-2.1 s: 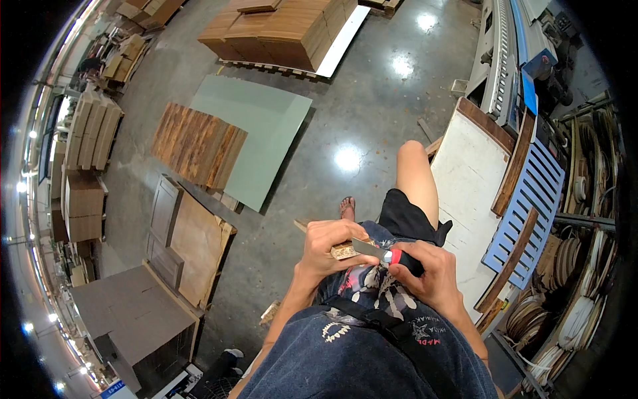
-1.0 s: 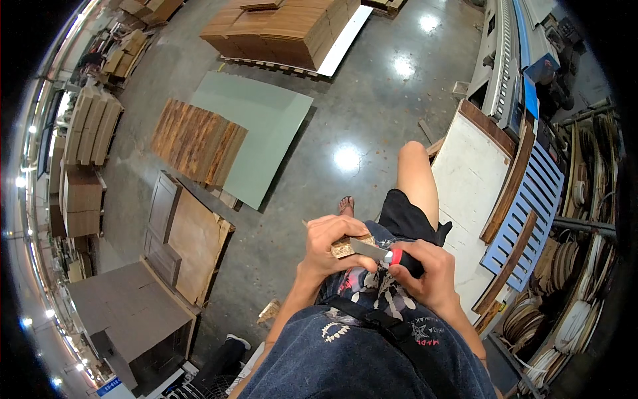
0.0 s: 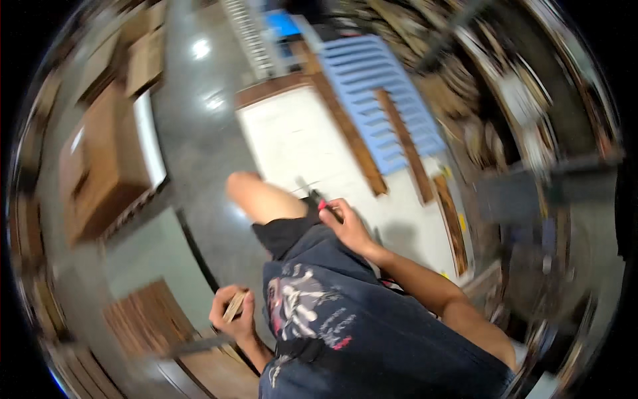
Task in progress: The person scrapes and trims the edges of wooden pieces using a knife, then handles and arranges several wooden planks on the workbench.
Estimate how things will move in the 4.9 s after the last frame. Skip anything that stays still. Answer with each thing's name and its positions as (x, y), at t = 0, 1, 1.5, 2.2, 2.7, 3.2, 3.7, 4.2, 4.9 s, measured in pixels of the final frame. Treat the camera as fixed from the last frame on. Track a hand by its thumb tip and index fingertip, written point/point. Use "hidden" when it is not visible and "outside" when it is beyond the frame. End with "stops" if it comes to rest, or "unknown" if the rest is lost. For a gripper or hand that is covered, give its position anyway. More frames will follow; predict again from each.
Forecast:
knife with red and black handle: (319, 202) (351, 236) (292, 281) (296, 282) (296, 284) (298, 290) (299, 290) (289, 249) (305, 260)
dark wood-grain plank: (234, 305) (261, 276) (252, 302) (255, 306) (256, 308) (260, 312) (261, 314) (272, 316) (269, 281)
left hand: (250, 291)/(237, 291) (297, 282)/(259, 258) (290, 293)/(253, 281) (290, 297)/(259, 288) (291, 296)/(263, 293) (296, 303)/(267, 297) (293, 302)/(267, 300) (303, 306)/(278, 307) (309, 282)/(281, 270)
right hand: (324, 216)/(329, 209) (351, 252)/(349, 235) (290, 292)/(304, 272) (291, 296)/(307, 275) (291, 297)/(306, 275) (296, 302)/(308, 279) (296, 302)/(311, 280) (285, 263)/(297, 243) (296, 269)/(298, 253)

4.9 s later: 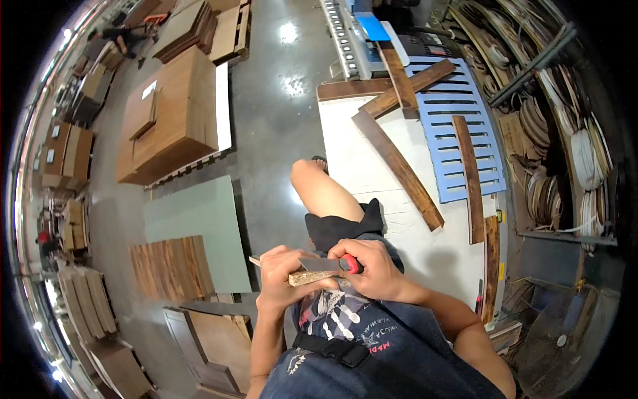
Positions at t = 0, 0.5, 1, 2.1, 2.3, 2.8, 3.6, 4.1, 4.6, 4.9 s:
knife with red and black handle: (338, 264) (375, 178) (407, 188) (330, 225) (316, 225) (288, 263) (303, 260) (354, 252) (307, 191) (311, 195)
dark wood-grain plank: (299, 274) (344, 185) (371, 173) (353, 162) stops
dark wood-grain plank: (399, 170) (399, 170) (394, 165) (309, 263) (282, 263) (246, 262) (265, 278) (286, 268) (273, 198) (274, 195)
left hand: (336, 286)/(314, 267) (387, 252)/(408, 242) (383, 238)/(390, 216) (321, 259)/(311, 249) (298, 256)/(286, 249) (266, 248)/(248, 242) (280, 265)/(263, 255) (330, 283)/(332, 276) (296, 271)/(277, 242) (302, 260)/(282, 235)
right hand: (328, 270)/(333, 256) (362, 192)/(359, 184) (402, 199)/(412, 189) (320, 250)/(316, 243) (302, 245)/(299, 233) (289, 273)/(291, 254) (301, 266)/(310, 251) (305, 234)/(310, 239) (295, 217)/(290, 194) (297, 220)/(291, 190)

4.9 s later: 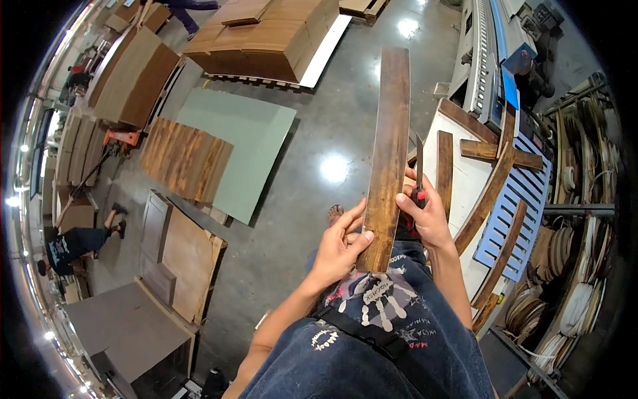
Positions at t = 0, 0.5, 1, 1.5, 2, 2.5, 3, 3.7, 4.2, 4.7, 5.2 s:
knife with red and black handle: (420, 185) (429, 188) (451, 218) (472, 232) (454, 237) (427, 227) (388, 234) (418, 214) (444, 199) (468, 218) (481, 231)
dark wood-grain plank: (389, 162) (411, 151) (435, 202) (439, 196) (449, 183) (449, 183) (449, 183) (449, 183) (449, 183) hidden hidden
dark wood-grain plank: (486, 201) (486, 201) (486, 201) (479, 202) (454, 198) (362, 196) (344, 229) (360, 240) (422, 184) (433, 196) (431, 197)
dark wood-grain plank: (508, 126) (508, 126) (508, 126) (508, 126) (508, 126) (508, 126) (508, 126) (508, 126) (508, 126) (508, 126) (475, 213)
left hand: (371, 233)/(362, 199) (409, 232)/(387, 185) (417, 200)/(416, 174) (422, 209)/(425, 186) (433, 253)/(457, 257) (377, 197)/(371, 171) (367, 224)/(347, 214) (386, 257)/(389, 245) (426, 254)/(448, 252) (424, 203)/(417, 181) (426, 203)/(416, 184)
right hand: (397, 197)/(400, 168) (413, 189)/(420, 168) (441, 225)/(442, 215) (464, 227)/(473, 230) (446, 225)/(441, 220) (429, 235)/(426, 220) (385, 238)/(398, 231) (417, 219)/(406, 224) (431, 200)/(428, 188) (459, 219)/(471, 218) (472, 226)/(472, 223)

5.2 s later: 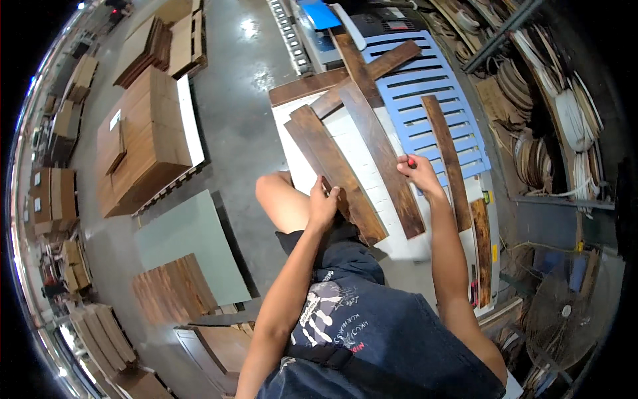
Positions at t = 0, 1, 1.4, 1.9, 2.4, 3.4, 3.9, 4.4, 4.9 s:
knife with red and black handle: (411, 162) (382, 90) (388, 133) (354, 225) (401, 227) hidden hidden hidden (420, 227)
dark wood-grain plank: (383, 160) (333, 181) (326, 179) (326, 179) (326, 179) hidden hidden hidden hidden
dark wood-grain plank: (357, 68) (350, 52) (354, 87) (244, 197) (237, 226) (326, 175) (305, 185) stops
dark wood-grain plank: hidden hidden hidden hidden hidden (354, 64) (369, 77) (305, 180) (234, 294)
left hand: (337, 188)/(320, 177) (332, 190)/(323, 186) (323, 189)/(310, 179) (277, 161)/(282, 157) (237, 175)/(248, 175) (332, 177)/(304, 168) (340, 183)/(318, 169) (341, 217)/(344, 187) (251, 265)/(241, 270)
right hand: (397, 167)/(397, 162) (355, 85)/(375, 74) (369, 134)/(384, 116) (344, 234)/(350, 218) (399, 232)/(403, 230) (368, 153)/(386, 128) (365, 94)/(375, 80) (342, 196)/(336, 189) (435, 240)/(442, 231)

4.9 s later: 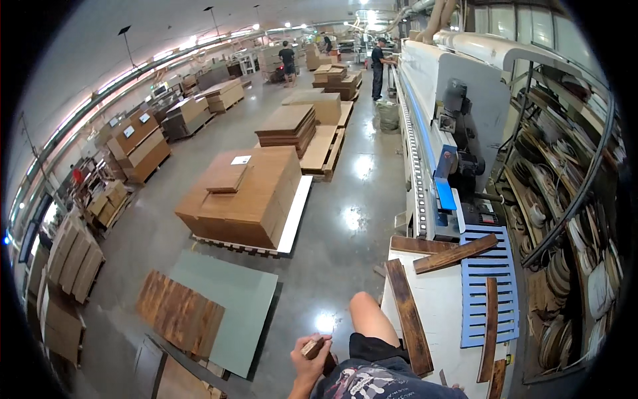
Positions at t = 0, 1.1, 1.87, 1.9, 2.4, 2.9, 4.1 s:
knife with red and black handle: (444, 380) (342, 349) (343, 343) (342, 341) (350, 351) (377, 333) (371, 85)
dark wood-grain plank: (315, 349) (298, 353) (294, 347) (294, 347) (302, 350) (292, 357) (297, 302)
left hand: (328, 341)/(318, 340) (332, 355)/(306, 333) (332, 349)/(304, 333) (331, 347)/(305, 334) (335, 349)/(316, 336) (319, 349)/(311, 344) (312, 306)/(299, 307)
right hand: (451, 392)/(460, 386) (338, 354)/(355, 348) (339, 349)/(357, 342) (339, 348)/(356, 341) (348, 362)/(364, 357) (365, 344)/(368, 345) (351, 76)/(352, 79)

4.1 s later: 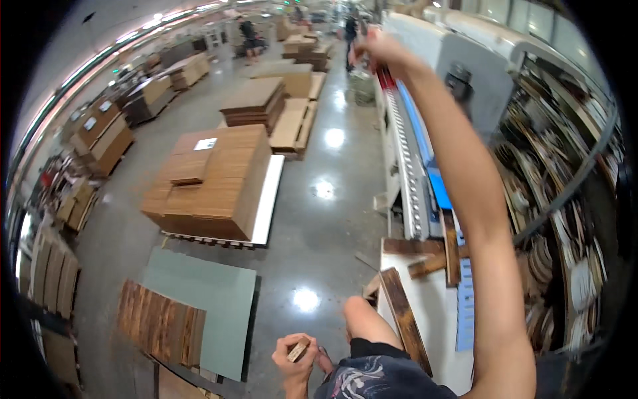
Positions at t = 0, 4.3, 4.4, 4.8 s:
knife with red and black handle: (379, 65) hidden (540, 398) (415, 369)
dark wood-grain plank: (298, 350) (341, 387) (344, 386) (327, 383)
left hand: (311, 339)/(297, 343) (356, 386)/(350, 380) (358, 385)/(350, 380) (342, 379)/(334, 377)

